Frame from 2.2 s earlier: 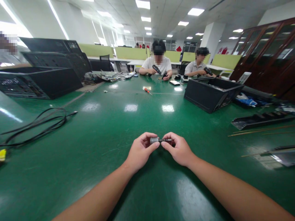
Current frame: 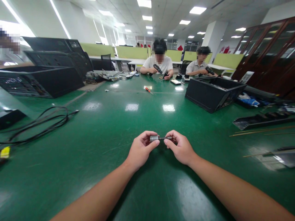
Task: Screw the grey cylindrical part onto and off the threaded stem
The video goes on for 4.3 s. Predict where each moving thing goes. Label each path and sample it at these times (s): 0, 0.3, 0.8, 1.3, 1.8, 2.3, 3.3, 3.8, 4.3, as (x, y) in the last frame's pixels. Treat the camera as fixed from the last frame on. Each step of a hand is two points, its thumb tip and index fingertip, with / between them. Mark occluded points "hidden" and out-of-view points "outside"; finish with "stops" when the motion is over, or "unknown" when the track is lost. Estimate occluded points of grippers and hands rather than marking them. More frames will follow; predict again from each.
grey cylindrical part with dark stem: (156, 138) (157, 138) (155, 137) (155, 137) (155, 137) (153, 134) (101, 156) (54, 189) hidden
small metal coil spring: (169, 138) (170, 137) (170, 137) (172, 136) (173, 135) (175, 132) (172, 134) (171, 139) (157, 168)
left hand: (161, 142)/(157, 136) (161, 142)/(157, 136) (160, 141)/(157, 135) (159, 140)/(156, 135) (159, 141)/(156, 135) (155, 136)/(153, 132) (106, 162)/(96, 146) unknown
right hand: (165, 140)/(166, 140) (165, 140)/(166, 140) (166, 139)/(167, 139) (167, 138)/(168, 138) (168, 138)/(169, 137) (171, 134)/(172, 133) (169, 136)/(168, 135) (167, 141)/(166, 140) (158, 174)/(153, 170)

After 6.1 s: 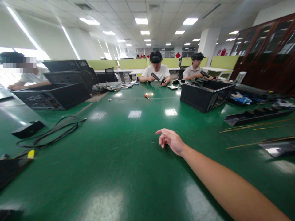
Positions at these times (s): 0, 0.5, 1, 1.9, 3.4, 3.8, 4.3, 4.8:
grey cylindrical part with dark stem: hidden hidden (88, 163) (149, 147) (151, 150) stops
small metal coil spring: hidden hidden hidden (154, 145) (157, 150) stops
right hand: (161, 131)/(157, 134) (162, 131)/(157, 135) (159, 135)/(154, 138) (167, 132)/(162, 131) (155, 154)/(154, 152) stops

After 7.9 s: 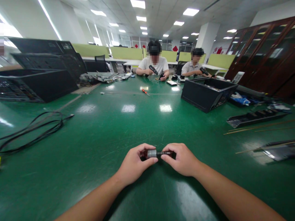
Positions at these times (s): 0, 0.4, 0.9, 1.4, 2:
small metal coil spring: (165, 153) (167, 152) (168, 151) (169, 150) (171, 150)

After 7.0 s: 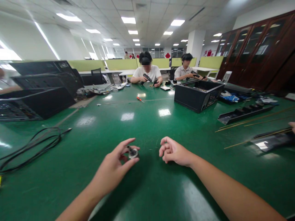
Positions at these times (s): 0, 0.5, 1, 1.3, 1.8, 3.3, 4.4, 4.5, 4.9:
grey cylindrical part with dark stem: (133, 153) (152, 162) stops
small metal coil spring: (131, 151) (158, 160) (158, 160) (159, 160) stops
left hand: (135, 158)/(132, 142) (155, 167)/(157, 155) (154, 168)/(154, 152) (155, 167)/(154, 153) (156, 166)/(154, 153) (155, 166)/(155, 159) stops
right hand: (162, 160)/(162, 146) (163, 167)/(158, 154) (161, 167)/(155, 156) (160, 166)/(156, 160) (158, 165)/(157, 163) (158, 164)/(158, 163) stops

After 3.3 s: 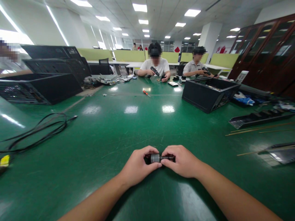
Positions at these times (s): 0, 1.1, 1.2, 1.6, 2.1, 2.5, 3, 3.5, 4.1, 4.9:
small metal coil spring: (165, 158) (165, 157) (165, 157) (165, 157) (165, 157) (165, 157) (166, 156) (166, 155) (168, 154) (169, 152)
right hand: (162, 162)/(163, 161) (164, 161)/(163, 160) (164, 161)/(163, 160) (164, 161)/(164, 160) (164, 161)/(164, 159) (164, 161)/(164, 159) (165, 160)/(164, 159) (165, 160)/(164, 158) (166, 159)/(165, 157) (167, 158)/(166, 156)

